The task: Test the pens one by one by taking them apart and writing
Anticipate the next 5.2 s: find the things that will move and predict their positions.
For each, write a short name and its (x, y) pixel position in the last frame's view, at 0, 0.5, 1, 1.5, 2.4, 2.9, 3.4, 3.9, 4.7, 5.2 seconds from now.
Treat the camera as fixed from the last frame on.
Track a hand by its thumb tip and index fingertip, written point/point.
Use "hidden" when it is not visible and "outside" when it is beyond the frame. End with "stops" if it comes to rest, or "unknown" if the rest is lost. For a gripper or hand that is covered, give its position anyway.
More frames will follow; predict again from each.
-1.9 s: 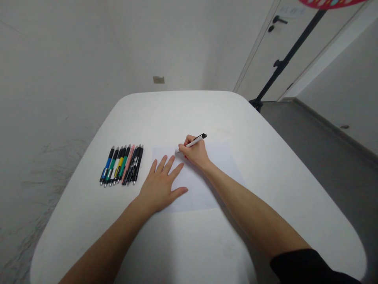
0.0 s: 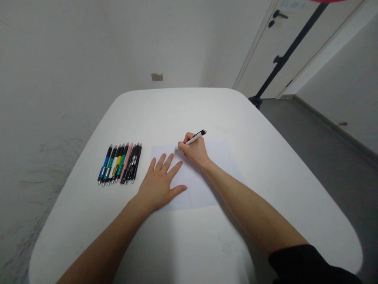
white pen with black grip: (192, 140) (192, 140) (193, 139) (192, 139) (194, 139) (211, 136) (211, 137) (220, 134) (250, 130) (242, 144)
right hand: (181, 144)/(185, 146) (180, 144)/(185, 146) (181, 144)/(186, 145) (181, 144)/(186, 146) (183, 144)/(188, 146) (196, 131)/(206, 138) (201, 125)/(201, 137) (222, 112)/(215, 136) (230, 127)/(228, 133) (234, 143)/(231, 144)

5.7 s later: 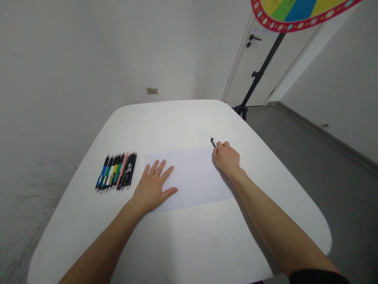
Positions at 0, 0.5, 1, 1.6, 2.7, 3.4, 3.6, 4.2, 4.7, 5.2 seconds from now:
black click pen: (132, 170) (132, 170) (132, 170) (132, 170) (137, 167) (148, 161) (157, 163) (171, 172) (178, 173) (179, 175)
right hand: (216, 149)/(217, 148) (216, 148)/(218, 147) (216, 147)/(218, 143) (203, 151)/(202, 147) (195, 164)/(194, 162) (193, 166)/(191, 165) (187, 170)/(184, 166) (177, 178)/(169, 173) (184, 176)/(175, 175) (181, 178)/(175, 178)

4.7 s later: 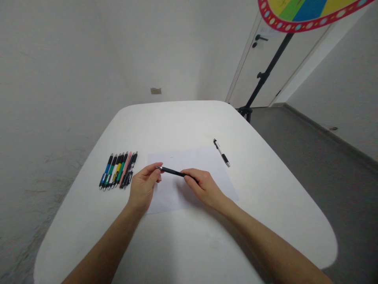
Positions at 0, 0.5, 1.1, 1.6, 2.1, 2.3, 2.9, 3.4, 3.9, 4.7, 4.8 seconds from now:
black click pen: (179, 174) (180, 176) (183, 170) (192, 170) (192, 171) (192, 171) (192, 171) (192, 170) (192, 170) (196, 168) (196, 169)
left hand: (161, 169)/(161, 164) (159, 170)/(161, 167) (163, 171)/(159, 168) (174, 178)/(171, 176) (172, 179)/(171, 176) (169, 175)/(172, 187) (169, 175)/(172, 186) (171, 179)/(171, 179) (174, 181)/(173, 174) (168, 178)/(166, 176) (166, 178)/(165, 178)
right hand: (185, 177)/(177, 176) (182, 179)/(176, 179) (186, 174)/(186, 169) (183, 172)/(184, 171) (184, 171)/(185, 171) (183, 172)/(185, 172) (183, 171)/(185, 173) (184, 171)/(186, 172) (185, 171)/(186, 172) (188, 166)/(190, 168) (188, 166)/(190, 168)

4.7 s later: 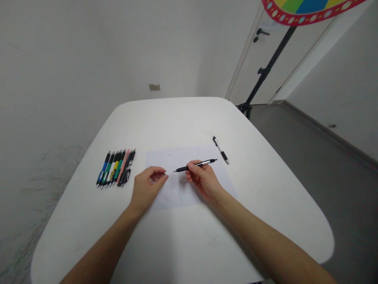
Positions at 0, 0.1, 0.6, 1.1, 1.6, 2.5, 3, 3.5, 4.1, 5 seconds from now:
black click pen: (196, 166) (195, 166) (196, 166) (195, 165) (193, 167) (196, 165) (200, 170) (203, 166) (202, 167) (207, 164)
small pen spring: hidden hidden hidden hidden hidden hidden hidden hidden (173, 177) (166, 170)
thin ink refill: hidden hidden hidden hidden hidden hidden hidden (177, 175) (177, 176) (182, 169)
left hand: (166, 175)/(165, 173) (165, 176)/(164, 175) (159, 174)/(159, 175) (159, 174)/(161, 168) (174, 177)/(174, 176) (173, 177)/(174, 181) (174, 177)/(175, 182) (171, 176)/(172, 180) (172, 177)/(173, 180) (165, 173)/(163, 178)
right hand: (187, 163)/(189, 165) (187, 163)/(189, 165) (187, 164)/(189, 165) (187, 163)/(188, 165) (185, 166)/(187, 167) (183, 171)/(183, 170) (178, 181)/(187, 172) (183, 173)/(189, 169) (182, 173)/(188, 170) (188, 167)/(195, 164)

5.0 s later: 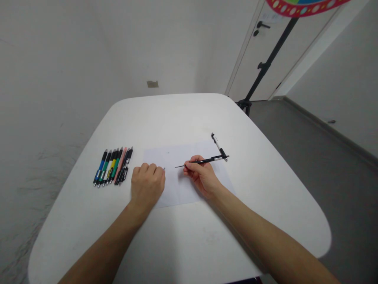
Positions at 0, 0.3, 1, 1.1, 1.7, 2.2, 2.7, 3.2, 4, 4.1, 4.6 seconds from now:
black click pen: (206, 161) (206, 161) (206, 161) (206, 161) (201, 163) (206, 162) (212, 159) (208, 158) (206, 158) (204, 160) (196, 164)
small pen spring: (164, 168) hidden hidden hidden hidden hidden hidden (154, 169) stops
thin ink refill: (180, 166) (179, 167) (179, 167) (179, 167) (175, 172) (175, 170) (169, 161) (168, 168) stops
left hand: (163, 171)/(161, 176) (165, 172)/(162, 176) (166, 173)/(160, 176) (166, 172)/(161, 175) (174, 175)/(170, 173) (162, 171)/(162, 174) (159, 168)/(158, 172) (168, 177)/(167, 185) (174, 176)/(167, 183) (178, 176)/(169, 179) (175, 176)/(180, 174)
right hand: (186, 164)/(193, 162) (185, 164)/(192, 161) (185, 164)/(192, 162) (185, 164)/(192, 162) (181, 169)/(188, 166) (185, 167)/(191, 164) (191, 161)/(197, 159) (187, 161)/(193, 159) (186, 161)/(192, 164) (184, 165)/(189, 166) (174, 178)/(179, 173)

